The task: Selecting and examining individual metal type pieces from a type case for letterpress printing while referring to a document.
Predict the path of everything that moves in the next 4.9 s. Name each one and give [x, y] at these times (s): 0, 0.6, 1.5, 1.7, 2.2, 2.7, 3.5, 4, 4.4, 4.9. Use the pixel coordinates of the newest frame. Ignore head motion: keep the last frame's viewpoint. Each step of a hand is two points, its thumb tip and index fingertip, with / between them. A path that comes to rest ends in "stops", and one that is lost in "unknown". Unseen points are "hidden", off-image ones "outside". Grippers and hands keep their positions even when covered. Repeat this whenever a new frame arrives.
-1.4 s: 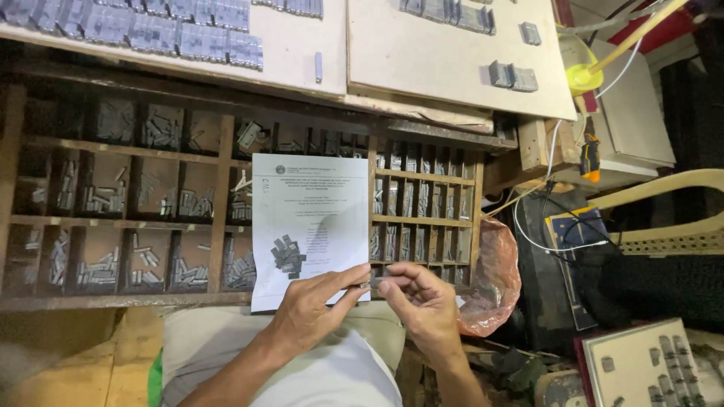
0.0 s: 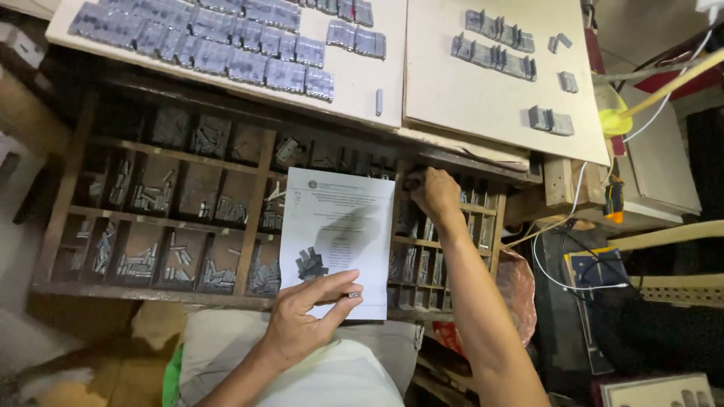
small stack of metal type: [354, 295] [361, 300] [364, 309] [363, 309] [372, 317] [374, 321] [378, 326] [369, 314] [363, 314] [369, 313]
left hand: [357, 302]/[356, 275] [364, 309]/[363, 282] [367, 319]/[366, 289] [367, 319]/[365, 290] [376, 325]/[374, 302] [373, 330]/[375, 303] [363, 335]/[376, 313] [370, 318]/[376, 300] [367, 322]/[371, 294] [371, 323]/[377, 299]
right hand: [421, 190]/[407, 181] [413, 186]/[409, 178] [409, 310]/[406, 299] [410, 312]/[406, 302] [407, 321]/[403, 311] [382, 331]/[381, 313] [386, 332]/[385, 327] [475, 310]/[474, 307] [497, 269]/[498, 264] [506, 299]/[513, 286]

